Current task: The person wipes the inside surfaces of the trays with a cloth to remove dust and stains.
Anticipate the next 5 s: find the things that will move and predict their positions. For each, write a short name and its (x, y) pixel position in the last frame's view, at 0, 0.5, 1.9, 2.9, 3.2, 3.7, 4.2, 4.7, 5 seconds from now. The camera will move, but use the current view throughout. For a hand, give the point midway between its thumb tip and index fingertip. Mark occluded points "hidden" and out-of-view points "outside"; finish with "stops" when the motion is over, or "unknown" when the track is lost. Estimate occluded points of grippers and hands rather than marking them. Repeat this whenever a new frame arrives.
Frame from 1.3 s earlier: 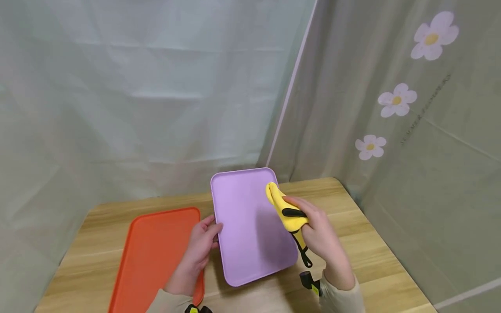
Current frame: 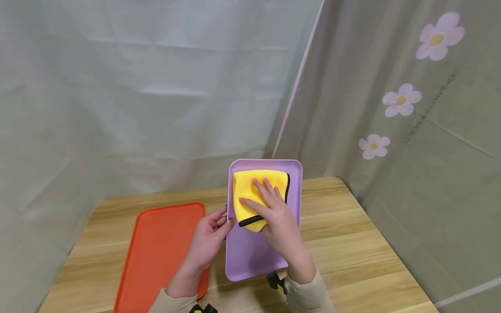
yellow cloth with black trim: (260, 198) (266, 194) (273, 198) (285, 195) (285, 196) (283, 197) (271, 198) (266, 204) (263, 205)
left hand: (225, 213) (230, 216) (232, 221) (224, 219) (224, 219) (226, 220) (226, 220) stops
right hand: (249, 206) (254, 204) (261, 203) (272, 198) (272, 199) (269, 201) (256, 204) (252, 209) (248, 210)

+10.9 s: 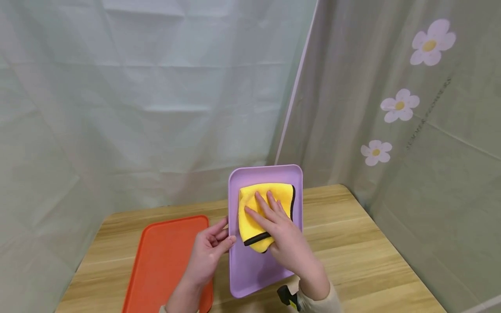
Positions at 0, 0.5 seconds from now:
yellow cloth with black trim: (265, 215) (255, 221)

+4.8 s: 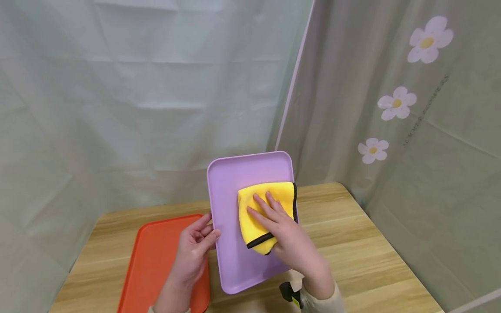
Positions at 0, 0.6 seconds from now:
yellow cloth with black trim: (267, 216) (250, 225)
right hand: (256, 223) (240, 232)

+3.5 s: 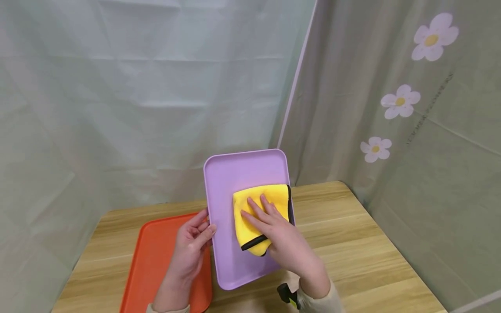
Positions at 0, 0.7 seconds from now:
yellow cloth with black trim: (262, 217) (243, 227)
right hand: (251, 225) (232, 237)

